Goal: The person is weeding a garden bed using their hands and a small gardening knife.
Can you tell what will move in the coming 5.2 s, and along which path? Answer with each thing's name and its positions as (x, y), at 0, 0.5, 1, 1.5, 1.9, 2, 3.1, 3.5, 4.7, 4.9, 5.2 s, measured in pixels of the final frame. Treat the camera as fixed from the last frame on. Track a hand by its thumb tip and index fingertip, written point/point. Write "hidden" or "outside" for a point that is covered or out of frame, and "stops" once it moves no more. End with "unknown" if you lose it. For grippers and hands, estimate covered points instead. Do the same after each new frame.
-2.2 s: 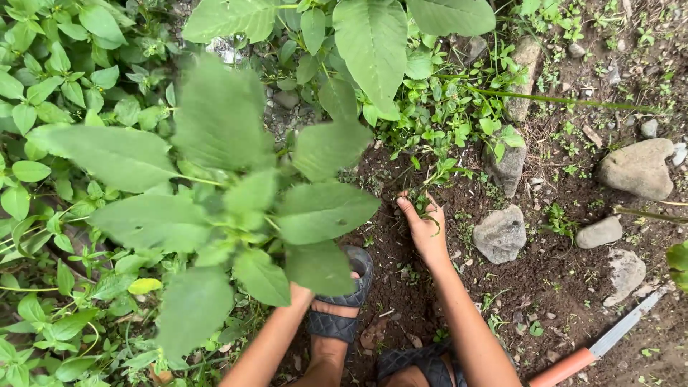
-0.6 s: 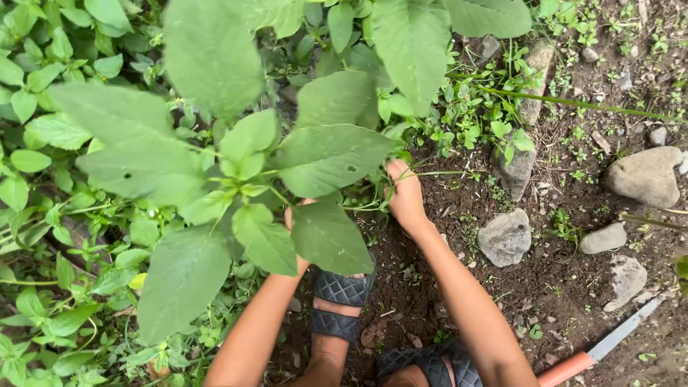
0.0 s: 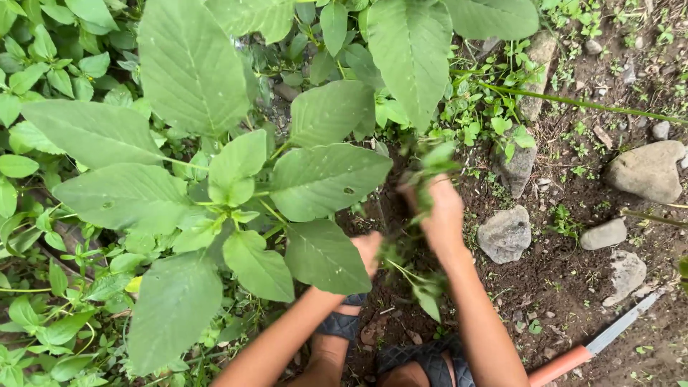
bunch of small leafy weeds: (430, 172) (413, 158) (474, 155) (409, 100) (441, 101) (464, 129) (565, 236) (569, 234) (561, 232) (562, 227) (556, 205)
bunch of long-stemmed broadleaf weeds: (414, 279) (367, 240) (389, 223) (409, 214) (399, 222) (402, 223) (488, 140) (527, 156) (481, 64) (425, 71) (533, 82)
left hand: (380, 259)/(376, 252) (310, 223)/(315, 230) (350, 227)/(346, 217) (380, 224)/(382, 199) (375, 219)/(371, 208) (375, 216)/(372, 207) (466, 130)/(476, 123) (496, 152)/(493, 117) (462, 101)/(460, 84) (441, 113)/(442, 119) (498, 120)/(491, 81)
right hand: (409, 192)/(411, 180) (388, 187)/(383, 174) (463, 163)/(477, 149) (404, 142)/(411, 108) (435, 117)/(429, 110) (452, 143)/(444, 142) (534, 245)/(535, 240) (535, 243)/(535, 238) (531, 242)/(532, 234) (533, 238)/(533, 231) (527, 211)/(534, 202)

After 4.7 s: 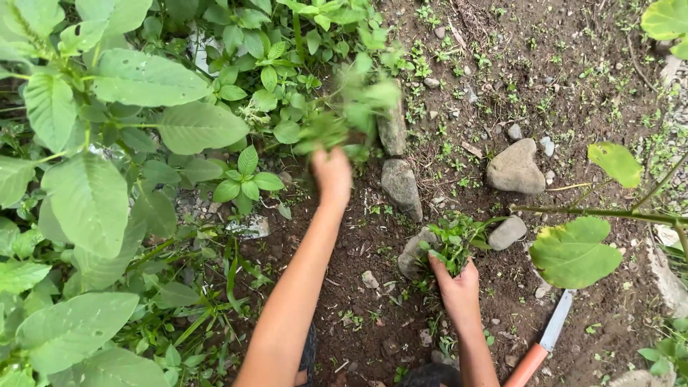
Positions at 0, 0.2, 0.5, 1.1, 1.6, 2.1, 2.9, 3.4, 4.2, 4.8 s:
bunch of small leafy weeds: (456, 242) (454, 238) (442, 220) (434, 218) (429, 219) (429, 222) (429, 224) (406, 250) (468, 171) (454, 139)
bunch of long-stemmed broadleaf weeds: (344, 116) (292, 135) (383, 123) (311, 190) (361, 137) (287, 183) (291, 105) (347, 133) (349, 178) (354, 183)
left hand: (339, 150)/(334, 136) (318, 167)/(323, 171) (370, 159)/(349, 131) (312, 200)/(305, 169) (336, 129)/(347, 143) (302, 202)/(319, 227) (301, 125)/(297, 131) (335, 143)/(330, 138) (374, 188)/(372, 191) (375, 190)/(374, 193)
right hand: (434, 258)/(435, 250) (433, 255)/(433, 248) (420, 231)/(424, 222) (413, 229)/(416, 224) (412, 230)/(415, 222) (413, 231)/(417, 226) (412, 233)/(415, 226) (406, 267)/(414, 243) (460, 200)/(477, 178) (446, 164)/(455, 142)

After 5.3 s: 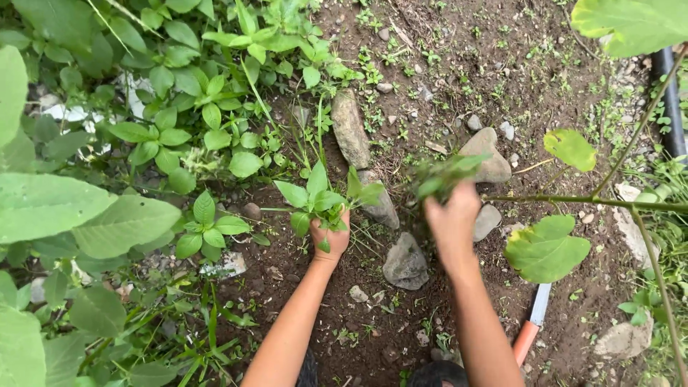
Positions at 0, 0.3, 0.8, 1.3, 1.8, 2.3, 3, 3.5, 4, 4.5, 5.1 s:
bunch of small leafy weeds: (446, 177) (445, 139) (426, 152) (417, 154) (399, 187) (445, 213) outside hidden hidden hidden hidden
bunch of long-stemmed broadleaf weeds: (323, 200) (323, 201) (323, 199) (325, 201) (324, 203) (292, 205) hidden hidden hidden hidden hidden
left hand: (344, 204)/(344, 206) (343, 205)/(344, 205) (344, 206)/(345, 208) (345, 206)/(345, 208) (345, 207)/(346, 210) (322, 220)/(330, 232) (524, 346)/(531, 335) (380, 281)/(378, 290) (342, 261)/(336, 256) (359, 231)/(352, 236) (367, 231)/(352, 223)
right hand: (430, 195)/(429, 185) (461, 163)/(462, 153) (434, 177)/(434, 159) (421, 174)/(417, 150) (413, 210)/(389, 181) (436, 235)/(436, 216) outside (457, 294)/(464, 293) (389, 249)/(403, 241) (386, 269)/(391, 260) (392, 254)/(384, 235)

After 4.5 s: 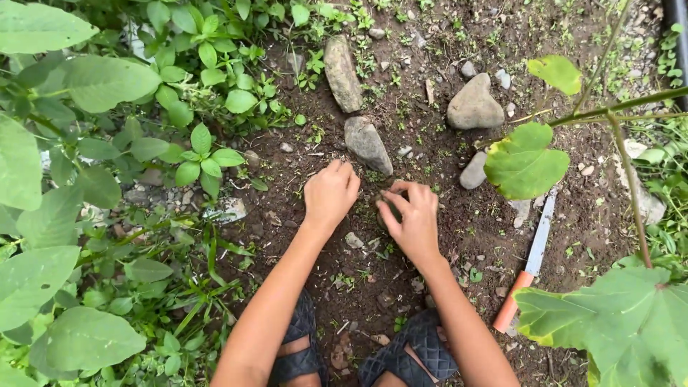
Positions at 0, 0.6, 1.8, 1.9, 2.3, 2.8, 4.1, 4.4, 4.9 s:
left hand: (354, 173)/(347, 177) (361, 173)/(347, 166) (346, 168)/(338, 170) (346, 174)/(338, 178) (332, 204)/(328, 212) (383, 250)/(375, 252) (327, 240)/(319, 241) (353, 272)/(339, 268) (324, 248)/(312, 250)
right hand: (378, 206)/(384, 197) (385, 194)/(377, 174) (387, 200)/(389, 193) (387, 202)/(390, 191) (368, 227)/(359, 208) (426, 202)/(433, 178) (377, 251)/(375, 230) (394, 250)/(394, 243) (386, 252)/(388, 248)

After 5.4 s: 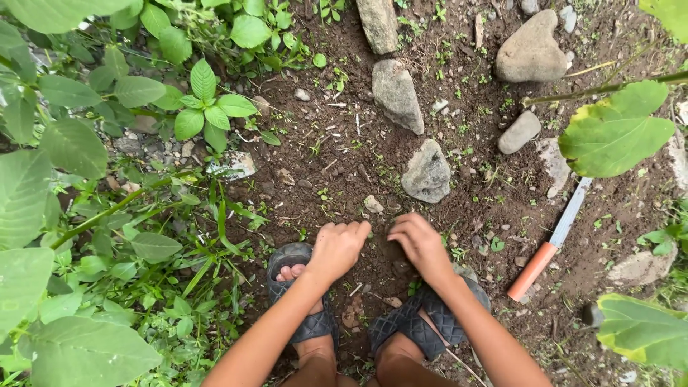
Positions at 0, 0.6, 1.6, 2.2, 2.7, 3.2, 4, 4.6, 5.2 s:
left hand: (360, 237)/(359, 232) (361, 220)/(355, 217) (382, 226)/(377, 221) (388, 224)/(382, 222) (375, 196)/(394, 165) (375, 202)/(394, 172) (368, 190)/(360, 189) (371, 183)/(367, 170) (338, 147)/(332, 149)
right hand: (394, 236)/(396, 232) (395, 242)/(399, 228) (412, 234)/(408, 226) (425, 233)/(414, 227) (409, 222)/(402, 193) (396, 234)/(407, 199) (404, 221)/(398, 201) (413, 204)/(400, 189) (391, 179)/(397, 169)

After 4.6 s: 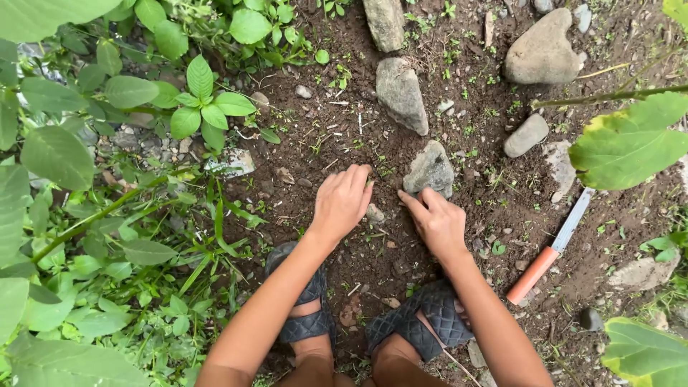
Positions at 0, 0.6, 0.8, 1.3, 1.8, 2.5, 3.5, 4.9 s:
left hand: (371, 184)/(367, 171) (338, 148)/(331, 149) (309, 159)/(305, 164) (306, 154)/(283, 157) (313, 179)/(307, 181) (261, 141)/(254, 139) (264, 108)/(259, 119) (440, 73)/(433, 61)
right hand: (414, 206)/(401, 191) (392, 180)/(398, 171) (381, 168)/(389, 164) (378, 165)/(378, 161) (386, 156)/(392, 150) (386, 158)/(389, 152) (386, 158)/(389, 150) (451, 69)/(460, 50)

